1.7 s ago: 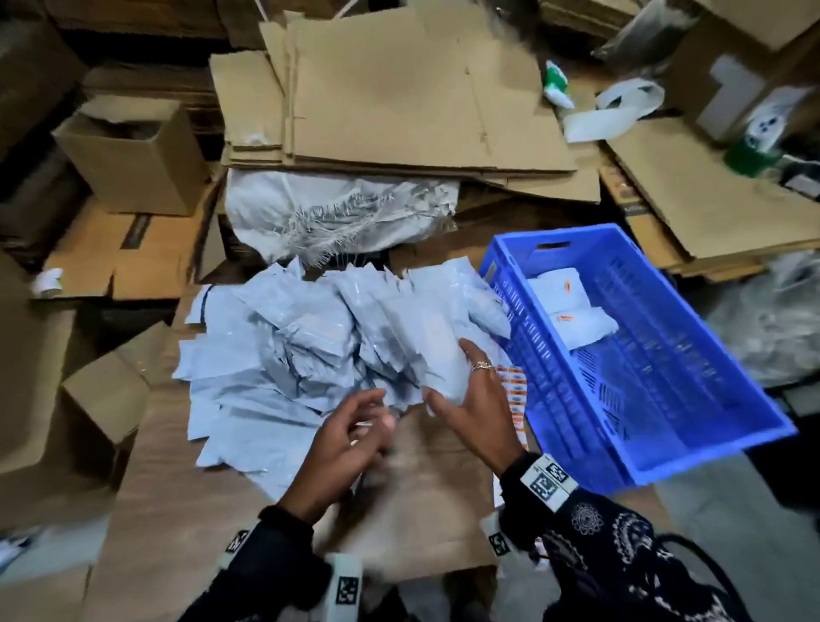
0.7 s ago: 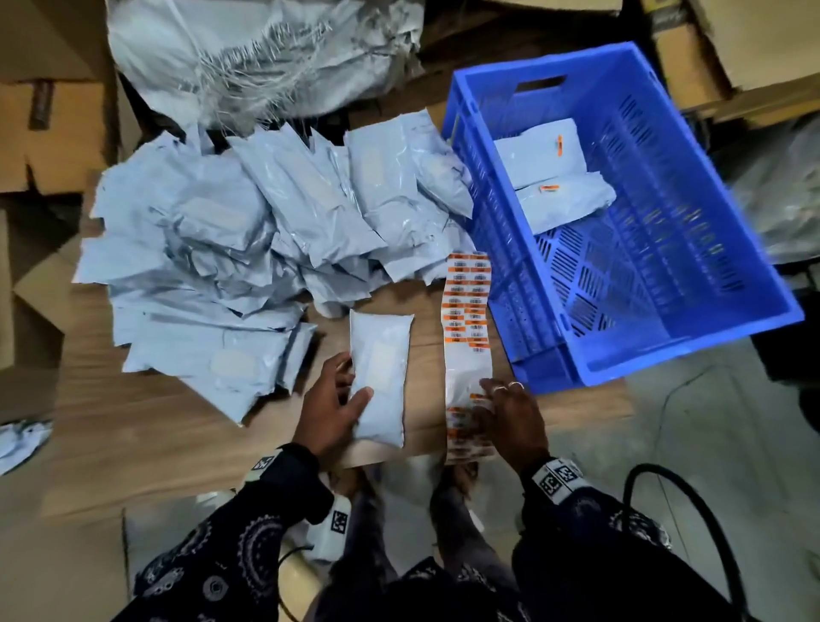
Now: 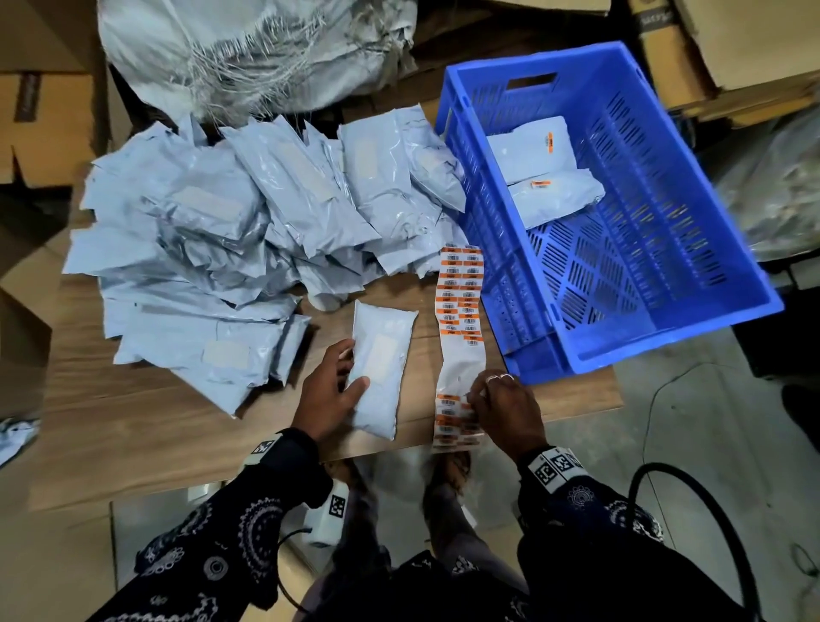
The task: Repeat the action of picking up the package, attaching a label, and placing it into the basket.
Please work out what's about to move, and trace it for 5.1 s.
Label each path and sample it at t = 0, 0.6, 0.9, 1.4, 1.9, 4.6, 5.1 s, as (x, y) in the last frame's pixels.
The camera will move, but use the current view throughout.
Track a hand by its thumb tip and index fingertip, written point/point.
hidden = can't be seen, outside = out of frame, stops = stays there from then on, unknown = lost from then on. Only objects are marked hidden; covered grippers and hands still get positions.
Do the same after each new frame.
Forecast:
white plastic package: (381, 367) (382, 371) (368, 383) (370, 382) (369, 381) (550, 166) (550, 167)
small orange barcode label: hidden (412, 366) (379, 373) (383, 371) (387, 368) (552, 160) (548, 159)
left hand: (368, 379)/(355, 343) (359, 386)/(366, 351) (346, 386)/(364, 358) (365, 375)/(364, 362) (370, 371)/(359, 364) (341, 347)/(347, 336) (248, 329)/(259, 323)
right hand: (472, 394)/(476, 397) (418, 367)/(412, 364) (381, 375)/(382, 357) (378, 370)/(379, 356) (396, 361)/(396, 360) (575, 155)/(575, 187) (418, 171)/(421, 182)

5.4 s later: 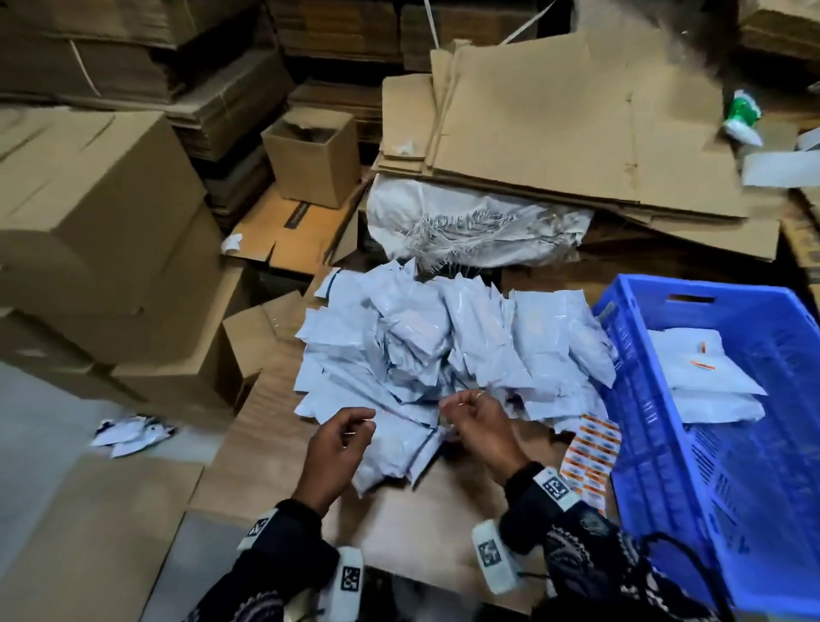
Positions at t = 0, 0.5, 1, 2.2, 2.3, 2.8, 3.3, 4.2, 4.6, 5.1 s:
white plastic package: (377, 430) (356, 429) (439, 453) (491, 495) (491, 495) (491, 495) (491, 495) (491, 495) (487, 490) (489, 486)
strip of orange barcode labels: (583, 485) (583, 485) (583, 485) (575, 520) (576, 521) (577, 520) (577, 521) (585, 516) stops
small orange barcode label: hidden hidden hidden hidden hidden hidden (557, 577) (508, 535) (518, 471) (512, 467)
left hand: (371, 425)/(375, 418) (353, 439)/(358, 431) (361, 427)/(403, 442) (535, 574)/(546, 552) (541, 571)/(550, 553) (542, 576)/(537, 563) (553, 572)/(545, 569) (496, 528)/(498, 529) (493, 491)/(497, 471) (481, 486)/(505, 456)
right hand: (442, 406)/(443, 409) (421, 415)/(417, 416) (513, 488)/(508, 483) (569, 595)/(562, 573) (570, 595)/(563, 582) (571, 591)/(565, 564) (563, 593)/(568, 565) (519, 532)/(519, 532) (522, 466)/(519, 489) (511, 467)/(514, 489)

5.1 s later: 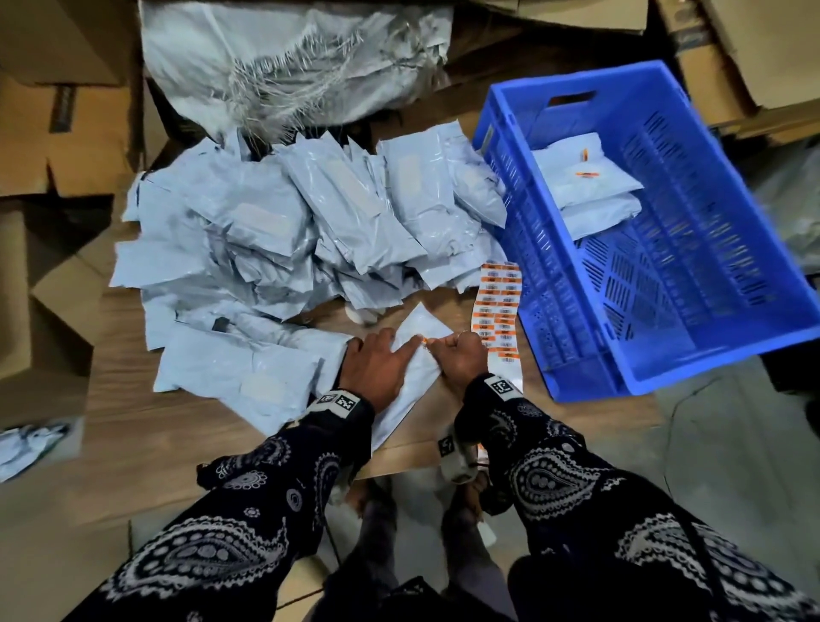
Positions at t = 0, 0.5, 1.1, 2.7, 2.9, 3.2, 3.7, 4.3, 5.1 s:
white plastic package: (407, 369) (409, 369) (409, 372) hidden (616, 258) (621, 262) stops
white plastic package: (240, 375) (240, 375) (240, 375) (240, 375) (240, 375) (240, 375) (234, 366) (239, 354) (426, 396)
small orange barcode label: (427, 341) (429, 345) (431, 339) hidden (640, 238) (637, 241) stops
left hand: (401, 370)/(417, 333) (403, 372)/(418, 334) (400, 370)/(415, 328) (455, 347)/(463, 328) (460, 341)/(469, 323) (377, 345)/(383, 333) (232, 381)/(236, 409) (225, 356)/(238, 391) (395, 404)/(381, 369)
right hand: (426, 341)/(433, 361) (431, 345)/(443, 350) (453, 348)/(455, 343) unknown

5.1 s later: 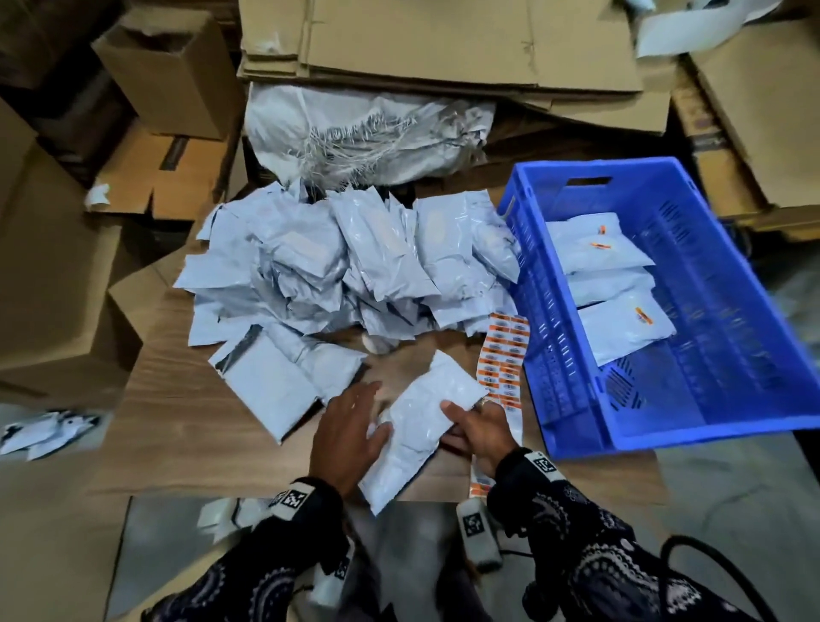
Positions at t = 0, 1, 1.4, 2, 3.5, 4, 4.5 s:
white plastic package: (420, 426) (395, 418) (407, 411) stops
left hand: (389, 425)/(382, 392) (366, 471)/(339, 431) (400, 476)/(395, 436) (462, 455)/(474, 435) (466, 440)/(481, 428) stops
right hand: (441, 403)/(443, 394) (415, 422)/(412, 382) (491, 422)/(489, 412) (510, 465)/(506, 441) (499, 462)/(497, 441) (500, 463)/(498, 440) (498, 437)/(498, 435)

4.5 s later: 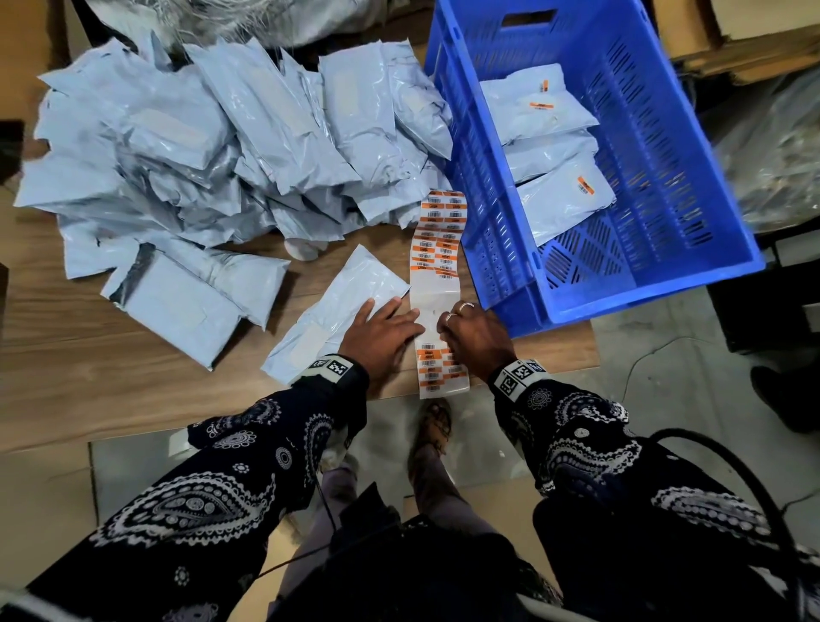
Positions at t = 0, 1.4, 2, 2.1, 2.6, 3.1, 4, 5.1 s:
white plastic package: (333, 315) (334, 320) (328, 318) (328, 318) (330, 317) (333, 319) (438, 102) (567, 195)
small orange barcode label: (445, 336) (364, 339) (308, 351) (309, 351) (309, 348) (312, 349) (404, 136) (532, 206)
left hand: (408, 338)/(426, 322) (281, 371)/(287, 352) (279, 369)/(273, 351) (281, 366)/(275, 352) (283, 351)/(281, 358) (297, 349)/(283, 359) (358, 124)/(345, 96) (383, 248)/(393, 245)
right hand: (443, 330)/(443, 327) (360, 341)/(354, 338) (299, 345)/(292, 315) (300, 344)/(294, 318) (314, 334)/(307, 322) (324, 334)/(303, 331) (450, 131)/(440, 145) (581, 196)/(595, 199)

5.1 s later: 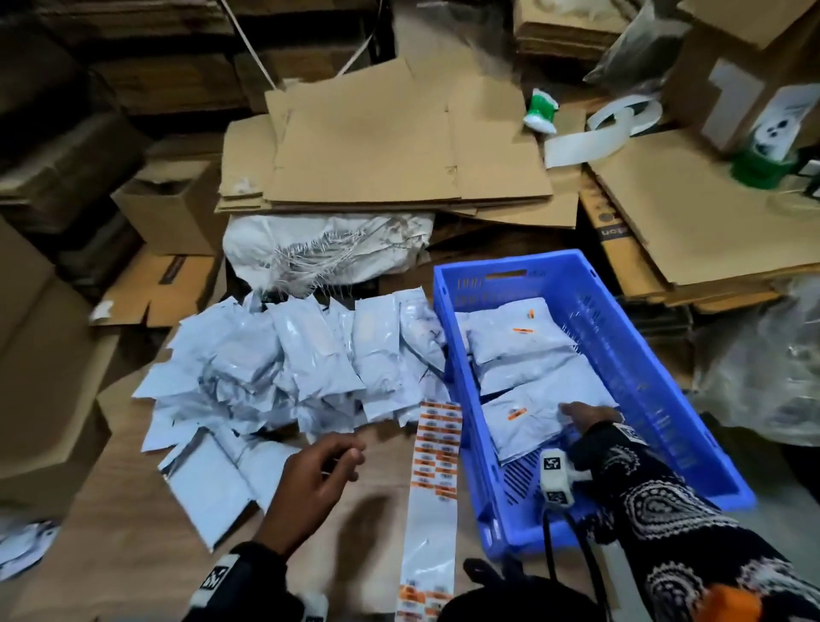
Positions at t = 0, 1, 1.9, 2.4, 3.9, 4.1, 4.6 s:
white plastic package: (265, 464) (257, 463) (310, 485) (312, 508) (295, 502) stops
white package with black strip: (208, 485) (201, 476) (182, 489) (185, 498) stops
strip of orange barcode labels: (432, 513) (432, 513) (432, 513) (432, 513) (417, 499) stops
small orange barcode label: hidden hidden hidden hidden (398, 565) (396, 566) (388, 541)
left hand: (355, 453)/(362, 452) (201, 522)/(226, 494) (214, 526)/(225, 524) (272, 512)/(272, 510) (382, 572)/(394, 550) (387, 565)/(390, 562) (377, 535)/(378, 532)
right hand: (560, 408)/(574, 411) (274, 464)/(284, 468) (324, 500)/(336, 483) (380, 534)/(356, 502) (423, 576)/(421, 558) (420, 575)/(418, 553) (412, 568)/(415, 541)

